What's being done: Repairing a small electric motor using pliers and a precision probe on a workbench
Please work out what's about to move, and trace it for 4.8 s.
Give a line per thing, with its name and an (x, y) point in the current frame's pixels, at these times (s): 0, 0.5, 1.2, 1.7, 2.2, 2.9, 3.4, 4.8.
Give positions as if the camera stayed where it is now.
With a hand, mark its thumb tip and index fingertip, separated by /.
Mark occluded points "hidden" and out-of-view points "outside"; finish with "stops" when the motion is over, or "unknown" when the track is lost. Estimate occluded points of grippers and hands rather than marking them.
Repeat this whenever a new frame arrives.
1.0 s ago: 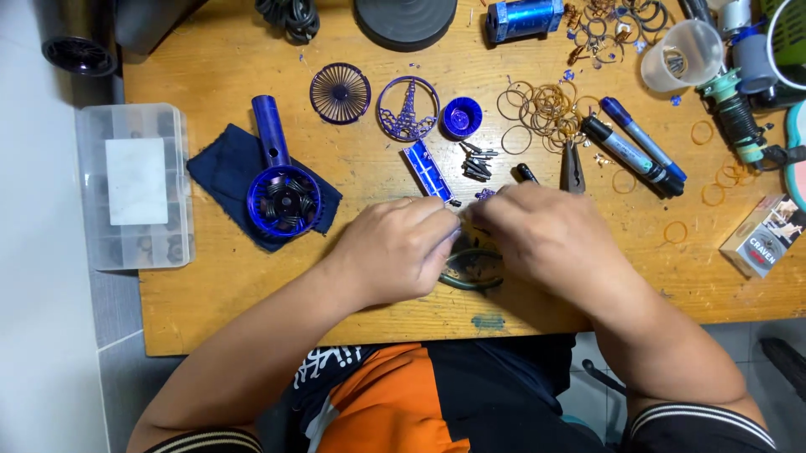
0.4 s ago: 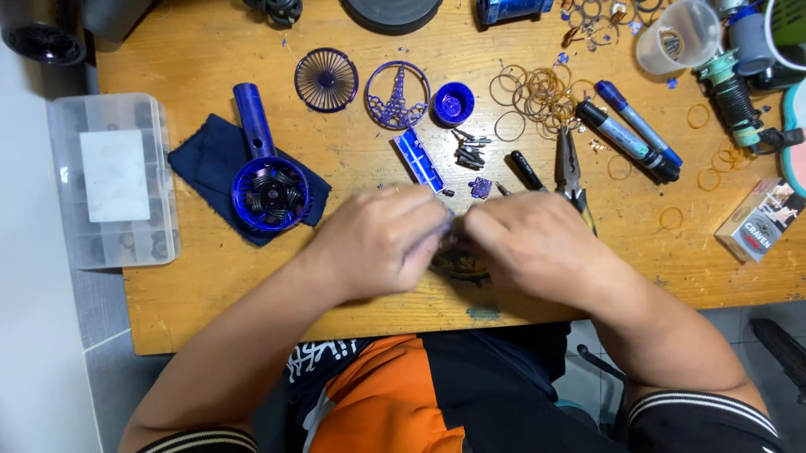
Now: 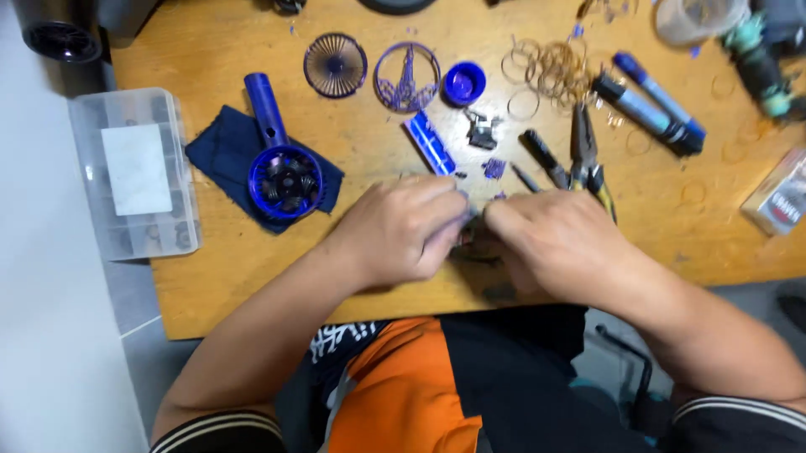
small copper wire coil: (466, 235) (510, 174) (513, 162) (450, 266) (497, 151) (487, 152) (481, 152) hidden
small metal motor part: (467, 211) (462, 225) (459, 227) (453, 216) (456, 219) (457, 212) (457, 219) (456, 211)
left hand: (458, 220)/(456, 221) (460, 228)/(443, 240) (457, 222)/(442, 239) (449, 215)/(434, 230) (453, 217)/(437, 231) (454, 213)/(435, 229) (456, 215)/(436, 234) (453, 206)/(440, 225)
right hand: (501, 238)/(501, 231) (515, 181)/(519, 175) (515, 168)/(522, 155) (491, 268)/(479, 259) (500, 159)/(508, 148) (501, 203)/(493, 199) (499, 161)/(504, 146) (519, 154)/(525, 153)

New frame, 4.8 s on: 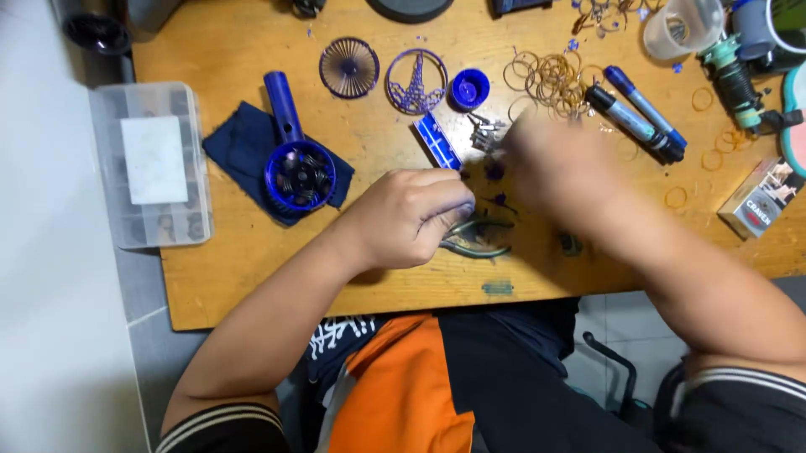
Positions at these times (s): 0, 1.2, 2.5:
small copper wire coil: hidden (495, 203) (480, 187)
small metal motor part: (471, 206) (469, 199) (464, 189)
left hand: (469, 201)/(455, 220) (457, 199)/(460, 215) (447, 202)/(442, 212)
right hand: (525, 158)/(531, 158) (482, 281)/(472, 270) (492, 195)/(513, 185)

